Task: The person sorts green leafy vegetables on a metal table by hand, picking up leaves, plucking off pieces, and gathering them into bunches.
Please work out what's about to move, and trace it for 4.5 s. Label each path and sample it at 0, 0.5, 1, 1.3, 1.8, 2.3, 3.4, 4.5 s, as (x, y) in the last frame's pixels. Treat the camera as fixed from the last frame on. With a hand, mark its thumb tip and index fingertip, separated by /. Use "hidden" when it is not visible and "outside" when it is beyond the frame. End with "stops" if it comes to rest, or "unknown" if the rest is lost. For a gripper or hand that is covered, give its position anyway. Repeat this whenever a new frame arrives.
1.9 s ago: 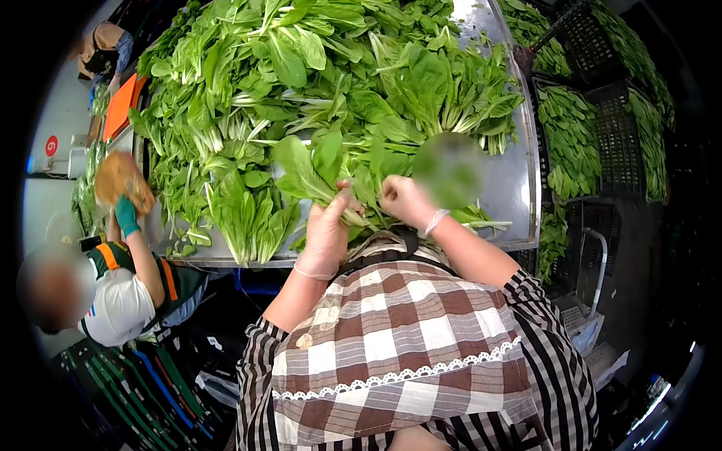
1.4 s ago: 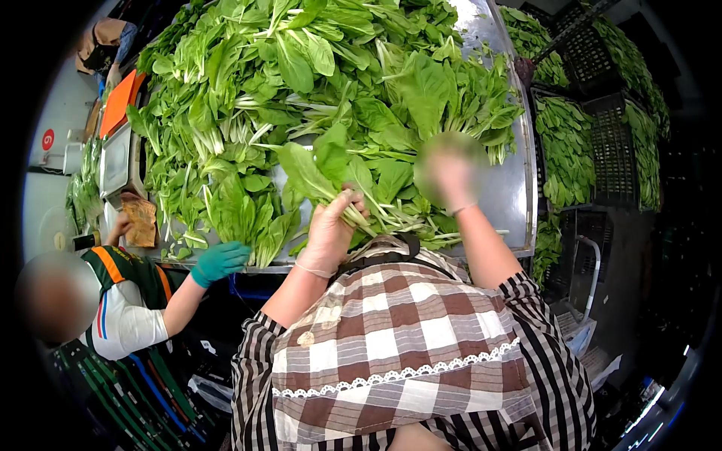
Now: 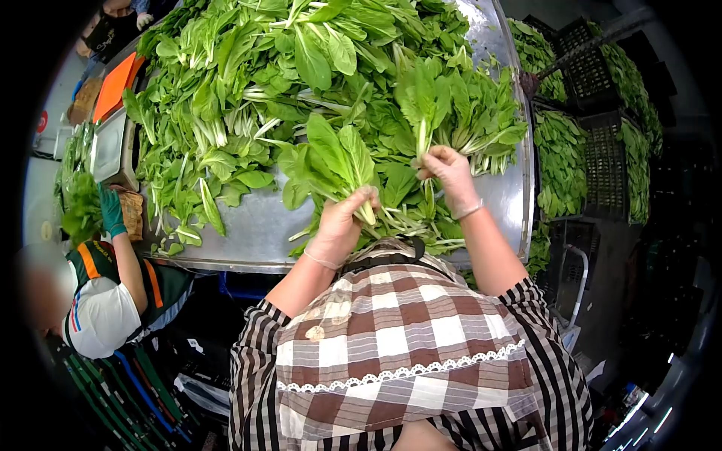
bunch of leafy greens: (335, 167) (324, 172) (312, 187) (311, 184) (333, 173) (340, 173) (333, 166) (340, 171)
bok choy stalk: (424, 109) (364, 157) (359, 162) (356, 156) (478, 139) hidden hidden hidden
single green leaf: hidden hidden (422, 168) (424, 161) (496, 161) hidden hidden hidden
left hand: (366, 190)/(368, 186) (370, 192)/(358, 175) (361, 201)/(353, 182) (359, 196)/(348, 179) (358, 192)/(362, 186) (370, 197)/(369, 197) (371, 190)/(367, 176) (355, 195)/(360, 191)
right hand: (423, 154)/(422, 154) (382, 209)/(386, 203) (377, 209)/(375, 203) (378, 203)/(373, 199) (457, 192)/(457, 188) (517, 218)/(519, 216) (405, 190)/(398, 194) (459, 137)/(466, 140)

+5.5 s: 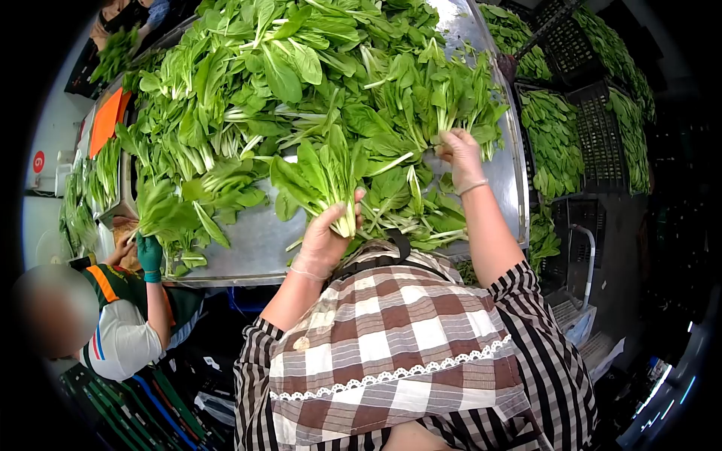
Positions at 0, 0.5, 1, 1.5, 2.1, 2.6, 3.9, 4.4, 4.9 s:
bunch of leafy greens: (325, 180) (311, 174) (303, 179) (303, 184) (309, 180) (275, 182) (232, 227) (226, 244) (226, 244)
bunch of leafy greens: hidden hidden hidden hidden hidden hidden (427, 108) (407, 111) (337, 176)
bok choy stalk: (448, 101) (332, 154) (329, 154) hidden hidden hidden hidden hidden hidden
left hand: (341, 205)/(350, 190) (351, 198)/(349, 178) (340, 199)/(337, 180) (340, 198)/(336, 185) (345, 199)/(340, 188) (310, 194)/(311, 191) (265, 245)/(258, 244) (244, 258)/(203, 255) (369, 206)/(370, 199)
right hand: (441, 131)/(443, 133) (365, 203)/(366, 198) (374, 204)/(372, 209) (355, 200)/(357, 196) (359, 203)/(356, 204) (416, 154)/(424, 147) (426, 139)/(441, 136) (433, 140)/(436, 144) (377, 220)/(376, 204)

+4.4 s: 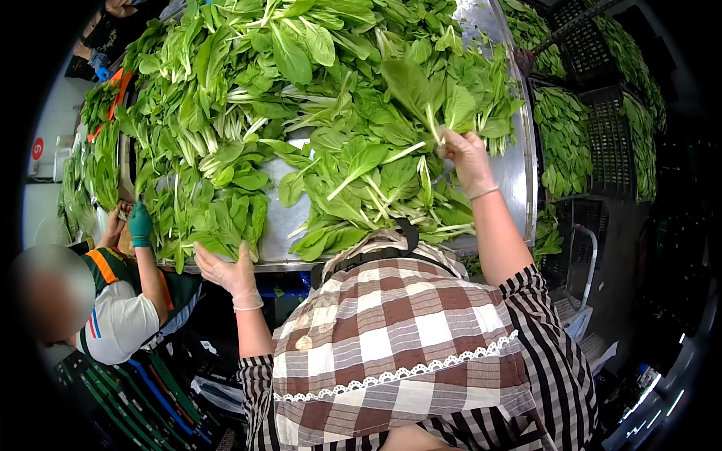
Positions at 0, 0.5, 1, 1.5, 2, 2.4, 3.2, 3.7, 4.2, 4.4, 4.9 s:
bunch of leafy greens: (420, 99) (345, 162) (322, 166) (320, 159) (318, 163) (328, 163) (283, 174) (296, 168) (293, 170) (295, 173) (292, 179)
bok choy stalk: hidden (413, 97) (415, 92) (378, 125) (334, 153) hidden hidden hidden hidden hidden hidden
bok choy stalk: hidden hidden hidden hidden hidden hidden (409, 62) (421, 75) (384, 101) (364, 127) (321, 156)
left hand: (245, 244)/(203, 240) (377, 195)/(378, 188) (344, 185)/(345, 176) (361, 181)/(351, 164) (345, 188)/(339, 169) (353, 199)/(349, 174) (327, 189)/(322, 168) (331, 177)/(330, 166) (339, 176)/(333, 165) (343, 177)/(336, 167) (328, 187)/(330, 175)
right hand: (446, 131)/(448, 134) (385, 210)/(384, 193) (427, 134)/(425, 138) (381, 185)/(389, 175) (373, 193)/(375, 191) (367, 199)/(365, 202) (403, 92)/(401, 88) (420, 108)/(434, 108) (394, 156)/(408, 146) (371, 181)/(390, 174) (355, 203)/(361, 194)

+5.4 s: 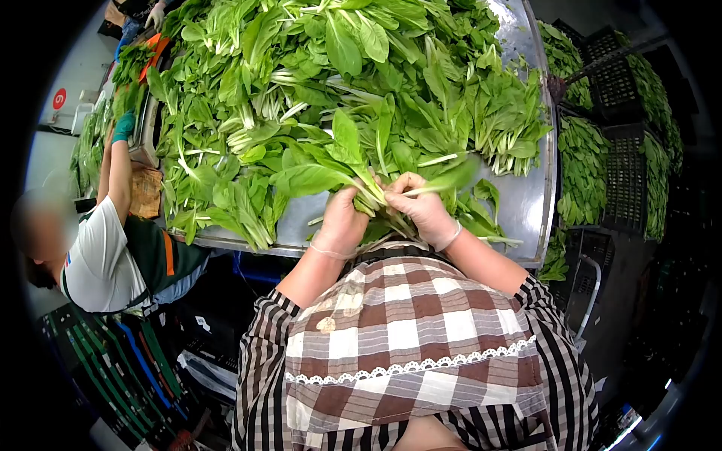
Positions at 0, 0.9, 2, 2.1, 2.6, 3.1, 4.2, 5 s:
bunch of leafy greens: (333, 171) (270, 163) (312, 170) (310, 177) (318, 169) (336, 159) (325, 180) (333, 172)
bok choy stalk: hidden hidden (414, 138) (418, 137) (411, 104) (386, 147) hidden hidden
left hand: (359, 178)/(368, 172) (310, 172)/(311, 168) (350, 185)/(351, 171) (346, 189)/(348, 176) (361, 182)/(363, 171) (371, 178)/(361, 163) (365, 199)/(355, 174) (364, 194)/(362, 173)
right hand: (387, 196)/(392, 195) (430, 148)/(427, 142) (445, 161)/(452, 150) (445, 162)/(452, 151) (450, 149)/(440, 146) (385, 197)/(391, 197) (378, 210)/(377, 216) (445, 162)/(449, 161)

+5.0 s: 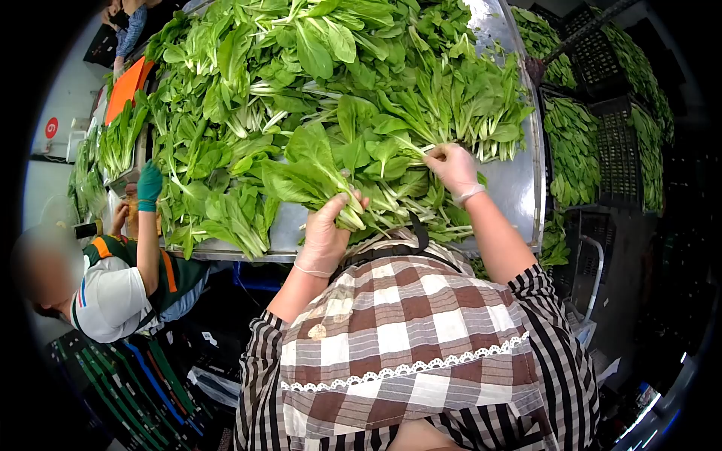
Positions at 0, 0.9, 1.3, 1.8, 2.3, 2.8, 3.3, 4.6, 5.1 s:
bunch of leafy greens: (314, 177) (303, 177) (302, 180) (323, 174) (304, 179) (322, 168) (296, 166) (310, 170) (318, 163)
bok choy stalk: (397, 147) (364, 140) (517, 138) hidden hidden hidden hidden hidden hidden
bok choy stalk: hidden hidden hidden hidden (427, 105) (344, 150) hidden hidden hidden
left hand: (345, 195)/(343, 175) (337, 185)/(335, 171) (336, 188)/(334, 176) (357, 184)/(353, 172) (342, 186)/(337, 171) (359, 179)/(358, 169) (339, 183)/(332, 175) (351, 178)/(349, 167) (356, 188)/(355, 176)
right hand: (427, 157)/(432, 155) (376, 178)/(369, 178) (511, 178)/(509, 174) (502, 179)/(504, 171) (446, 133)/(447, 131) (378, 178)/(374, 176) (391, 187)/(391, 191) (389, 176)/(390, 170) (372, 186)/(368, 186)

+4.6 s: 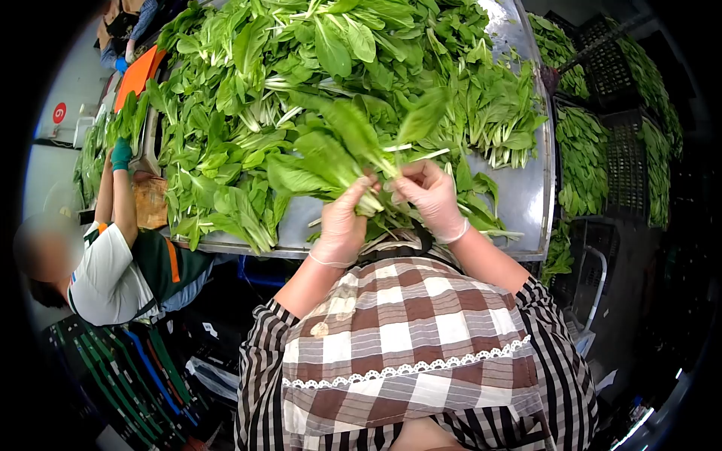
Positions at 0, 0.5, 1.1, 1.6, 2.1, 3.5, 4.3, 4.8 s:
bunch of leafy greens: (322, 169) (330, 162) (254, 193) (252, 203) (259, 208) (256, 217) stops
bok choy stalk: hidden hidden hidden hidden hidden (388, 127) (365, 145) (364, 161)
left hand: (362, 179)/(360, 167) (367, 189)/(366, 177) (279, 218)/(268, 210) (266, 227)/(234, 213) (271, 236)/(234, 219) (345, 215)/(340, 200) (349, 179)/(349, 173) (369, 198)/(366, 192)
right hand: (400, 179)/(401, 173) (383, 188)/(379, 187) (395, 184)/(402, 170) (419, 212)/(410, 201) (396, 177)/(387, 165) (401, 140)/(400, 124) (376, 210)/(372, 204) (380, 206)/(379, 205)

